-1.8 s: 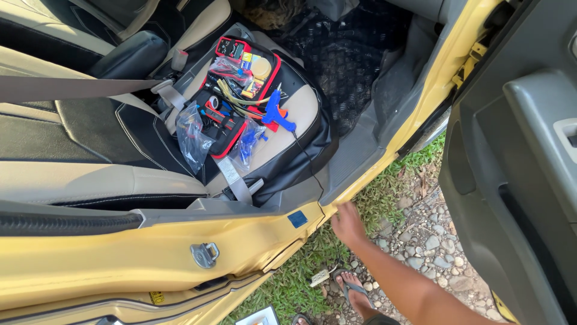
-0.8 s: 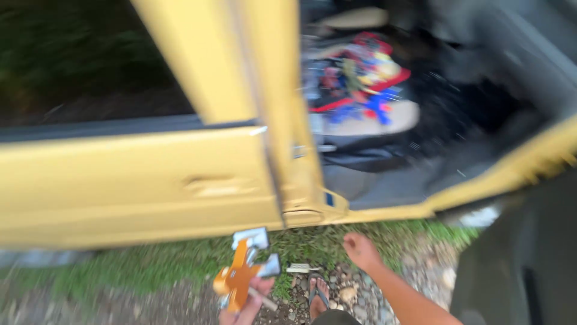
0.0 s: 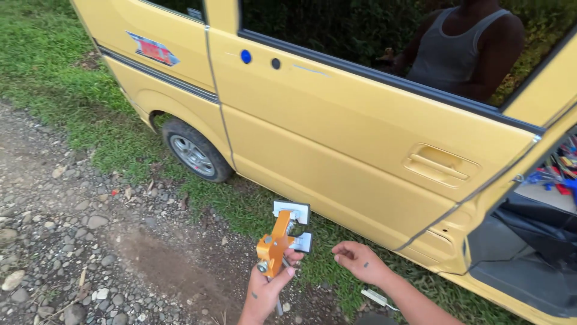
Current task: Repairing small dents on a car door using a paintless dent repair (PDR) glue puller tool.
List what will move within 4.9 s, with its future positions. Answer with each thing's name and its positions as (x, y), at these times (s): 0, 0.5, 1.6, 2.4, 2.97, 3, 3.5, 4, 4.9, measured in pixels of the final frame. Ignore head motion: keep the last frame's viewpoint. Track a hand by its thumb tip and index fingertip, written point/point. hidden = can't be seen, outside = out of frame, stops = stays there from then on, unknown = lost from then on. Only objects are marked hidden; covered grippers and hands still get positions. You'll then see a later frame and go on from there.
orange dent puller tool: (275, 247) (242, 253) (246, 270) (238, 265) (230, 251) (231, 249) (215, 216) (185, 196) (187, 180)
left hand: (290, 271)/(290, 251) (254, 286)/(255, 259) (232, 298)/(226, 265) (202, 288)/(200, 265) (231, 295)/(214, 258) (233, 293)/(214, 258) (195, 250)/(184, 218) (171, 227)/(164, 192) (133, 208)/(152, 181)
right hand: (336, 258)/(335, 254) (284, 266)/(279, 241) (259, 283)/(249, 261) (251, 258)/(249, 243) (237, 244)/(234, 235) (238, 243)/(235, 234) (226, 210)/(224, 199) (188, 189)/(192, 178) (210, 153)/(208, 147)

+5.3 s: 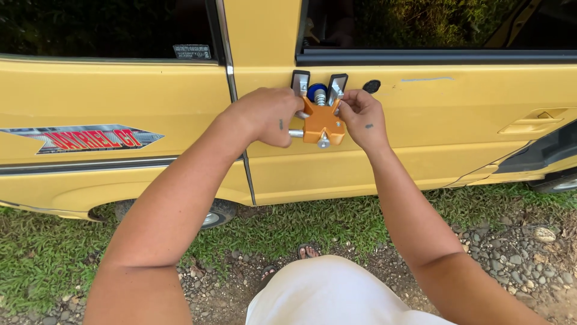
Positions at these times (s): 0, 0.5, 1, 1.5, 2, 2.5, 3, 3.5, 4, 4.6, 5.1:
orange dent puller tool: (323, 122) (322, 120) (323, 130) (334, 173) (347, 190) (332, 194) (314, 164) (329, 176) (324, 175) (323, 140) (325, 129)
left hand: (279, 136)/(293, 116) (283, 137)/(294, 118) (292, 154)/(299, 132) (314, 196)/(316, 171) (294, 168)/(292, 166) (325, 188)/(330, 185) (305, 152)/(306, 149) (321, 163)/(314, 152) (318, 164)/(308, 150) (315, 131)/(304, 123) (320, 126)/(308, 117)
right hand: (340, 101)/(340, 98) (342, 98)/(343, 98) (342, 104)/(340, 97) (360, 170)/(347, 167) (351, 182)/(335, 185) (330, 186)/(317, 204) (374, 203)/(376, 175) (360, 168)/(363, 140) (349, 138)/(349, 127) (344, 97)/(349, 92) (343, 90)/(356, 87)

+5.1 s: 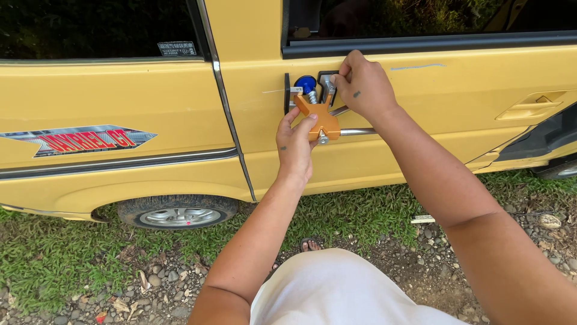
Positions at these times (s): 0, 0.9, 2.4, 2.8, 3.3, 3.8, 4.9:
left hand: (312, 116)/(301, 107) (309, 116)/(299, 108) (288, 108)/(283, 99) (279, 106)/(275, 96) (280, 103)/(275, 99) (282, 105)/(279, 103) (283, 100)/(286, 94)
right hand: (334, 79)/(347, 75) (333, 161)/(320, 91) (336, 142)/(323, 95) (331, 146)/(319, 95) (333, 145)/(320, 93) (336, 142)/(324, 94) (333, 141)/(321, 100)

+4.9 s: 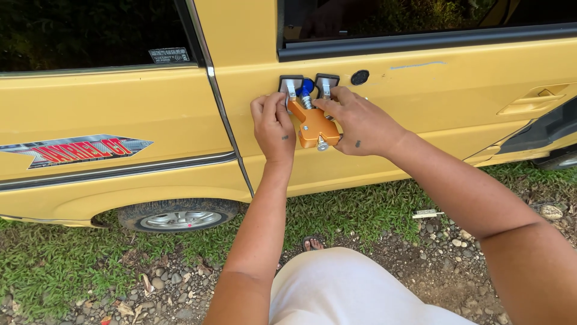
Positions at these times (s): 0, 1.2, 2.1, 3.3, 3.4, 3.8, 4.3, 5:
left hand: (279, 101)/(282, 95) (281, 104)/(277, 100) (275, 102)/(271, 92) (282, 107)/(276, 105) (281, 107)/(276, 106) (281, 106)/(276, 102) (279, 107)/(274, 104) (278, 102)/(271, 97)
right hand: (331, 141)/(318, 100) (343, 142)/(325, 100) (331, 145)/(314, 106) (334, 153)/(326, 96) (334, 152)/(325, 96) (331, 148)/(317, 103) (328, 144)/(316, 104) (331, 141)/(320, 86)

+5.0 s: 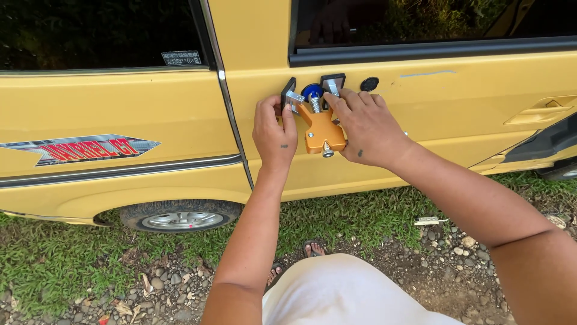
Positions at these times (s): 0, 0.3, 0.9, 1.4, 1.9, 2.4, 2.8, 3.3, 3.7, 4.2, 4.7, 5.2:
orange dent puller tool: (323, 130) (322, 130) (321, 129) (321, 128) (320, 125) (319, 122) (318, 119) (321, 117) stops
left hand: (287, 106)/(281, 101) (290, 105)/(285, 102) (290, 110)/(285, 96) (283, 116)/(273, 110) (294, 122)/(308, 119) (321, 123)/(322, 117) (319, 118)/(318, 111) stops
right hand: (339, 146)/(331, 91) (345, 146)/(341, 86) (342, 145)/(335, 85) (342, 146)/(335, 85) (341, 143)/(335, 80) (342, 143)/(336, 80) (345, 149)/(351, 81) (360, 123)/(367, 88) (335, 77)/(345, 71) (341, 78)/(350, 69) (349, 86)/(346, 79) (358, 119)/(360, 122)

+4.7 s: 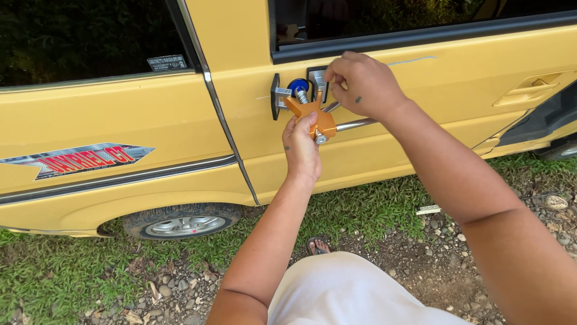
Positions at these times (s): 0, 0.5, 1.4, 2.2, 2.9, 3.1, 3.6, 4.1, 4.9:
right hand: (335, 85)/(331, 78) (346, 117)/(349, 120) (328, 135)/(315, 152) (318, 137)/(314, 152) (315, 138)/(308, 153) (308, 145)/(315, 149) (318, 148)/(322, 149) (313, 154)/(314, 156) (335, 135)/(332, 114)

